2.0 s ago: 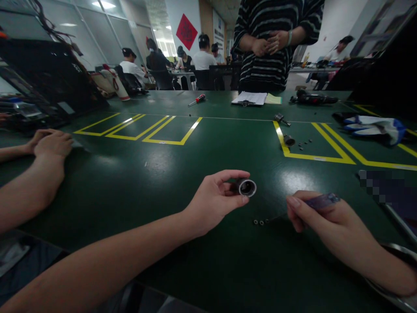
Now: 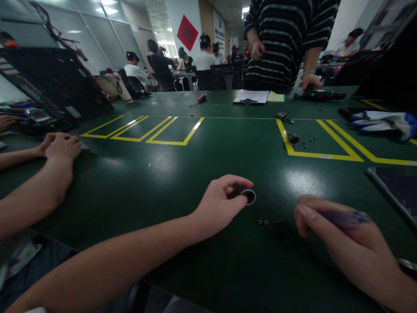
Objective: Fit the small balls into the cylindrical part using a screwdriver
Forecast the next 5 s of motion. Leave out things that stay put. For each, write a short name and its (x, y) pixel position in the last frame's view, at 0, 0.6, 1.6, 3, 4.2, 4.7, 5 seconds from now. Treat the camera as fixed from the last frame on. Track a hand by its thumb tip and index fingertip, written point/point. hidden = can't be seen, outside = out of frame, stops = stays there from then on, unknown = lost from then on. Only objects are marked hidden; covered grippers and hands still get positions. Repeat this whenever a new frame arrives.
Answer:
purple-handled screwdriver: (319, 219) (307, 256) (294, 254) (307, 231) (293, 248) (292, 253) (292, 252)
small metal ball: (266, 223) (266, 214) hidden hidden hidden hidden hidden
left hand: (250, 199)/(254, 185) (249, 198)/(248, 183) (251, 202)/(259, 195) (247, 197)/(248, 179) (253, 203)/(253, 196) (251, 203)/(253, 198) (247, 196)/(252, 188)
right hand: (302, 210)/(308, 238) (295, 243)/(291, 258) (284, 247)/(271, 245) (290, 224)/(297, 246) (286, 242)/(274, 246) (283, 245)/(273, 248) (285, 246)/(271, 247)

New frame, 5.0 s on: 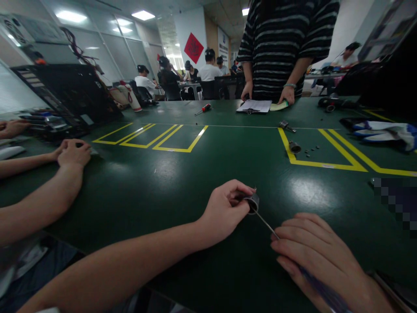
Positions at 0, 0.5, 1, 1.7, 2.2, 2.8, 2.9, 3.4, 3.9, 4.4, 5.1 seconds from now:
metal cylindrical housing: (251, 203) (224, 167) (223, 167) (231, 171) (230, 175) stops
purple-handled screwdriver: (293, 259) (285, 268) (281, 269) (296, 210) (266, 183) (260, 183) stops
left hand: (250, 203)/(254, 196) (230, 175)/(227, 160) (224, 174)/(226, 161) (240, 176)/(235, 169) (239, 180)/(235, 179) stops
right hand: (286, 253)/(273, 253) (276, 260)/(265, 260) (274, 270)/(264, 267) (275, 201)/(272, 218) (253, 178)/(250, 183) (257, 175)/(254, 182) (257, 175)/(253, 182) (254, 178)/(250, 184) (252, 179)/(248, 186) (256, 175)/(252, 181) (255, 175)/(252, 182)

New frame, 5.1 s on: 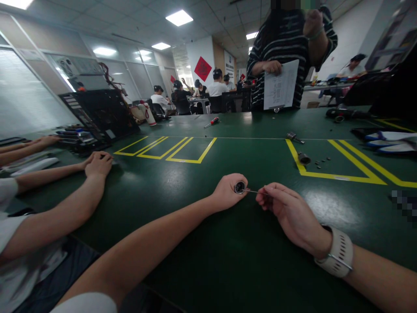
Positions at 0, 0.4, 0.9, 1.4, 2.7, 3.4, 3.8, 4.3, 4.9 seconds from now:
right hand: (265, 186)/(262, 192) (266, 186)/(263, 192) (268, 185)/(265, 192) (268, 184)/(266, 191) (272, 183)/(272, 189) (265, 182)/(264, 188) (273, 180)/(272, 186) (254, 196)/(252, 198) (262, 184)/(261, 189)

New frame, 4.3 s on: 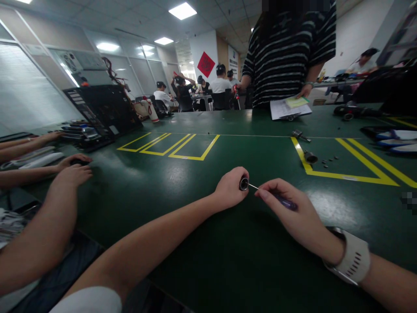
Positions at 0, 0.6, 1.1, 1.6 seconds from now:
purple-handled screwdriver: (272, 196) (272, 189) stops
right hand: (261, 194)/(259, 195) (269, 182)/(268, 186) stops

